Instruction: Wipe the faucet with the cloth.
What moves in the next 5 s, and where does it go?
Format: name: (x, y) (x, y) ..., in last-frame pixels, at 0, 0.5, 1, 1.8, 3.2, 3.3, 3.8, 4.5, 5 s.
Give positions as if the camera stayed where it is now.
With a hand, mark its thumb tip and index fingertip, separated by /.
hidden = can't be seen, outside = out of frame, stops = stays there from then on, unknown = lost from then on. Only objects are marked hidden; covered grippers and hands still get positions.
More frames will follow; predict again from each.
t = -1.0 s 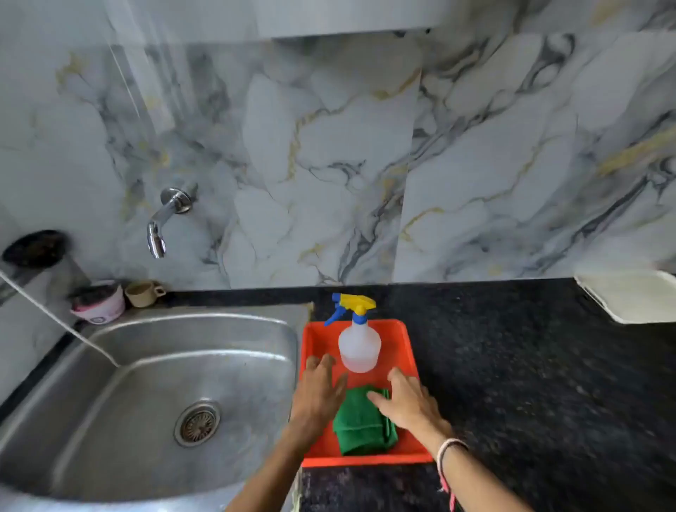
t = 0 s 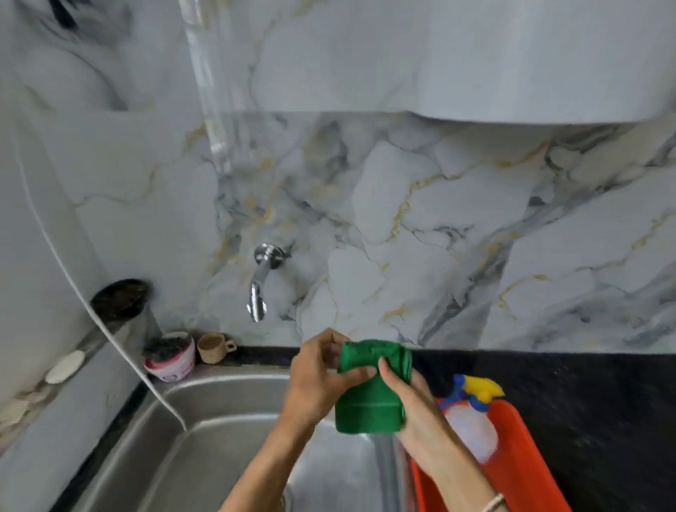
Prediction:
green folded cloth: (372, 389) (289, 254) (274, 263) (253, 277) (252, 293) (259, 316) (252, 289) (255, 250) (254, 329)
left hand: (374, 370)/(351, 358) (228, 216)/(218, 189) stops
right hand: (377, 360)/(367, 354) (293, 264)/(284, 247) (293, 284)/(274, 251) (257, 283)/(249, 281) (245, 304)/(241, 273) (253, 328)/(252, 291) (266, 264)/(241, 272) (238, 258)/(251, 243) (262, 345)/(241, 310)

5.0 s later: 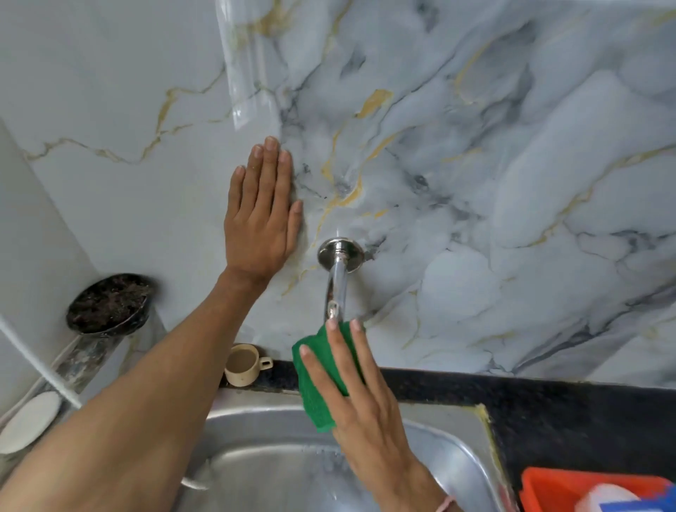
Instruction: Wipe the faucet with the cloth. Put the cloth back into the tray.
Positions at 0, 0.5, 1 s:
green folded cloth: (325, 375) outside outside
left hand: (289, 195)/(275, 148) outside outside
right hand: (335, 397)/(307, 346) outside outside

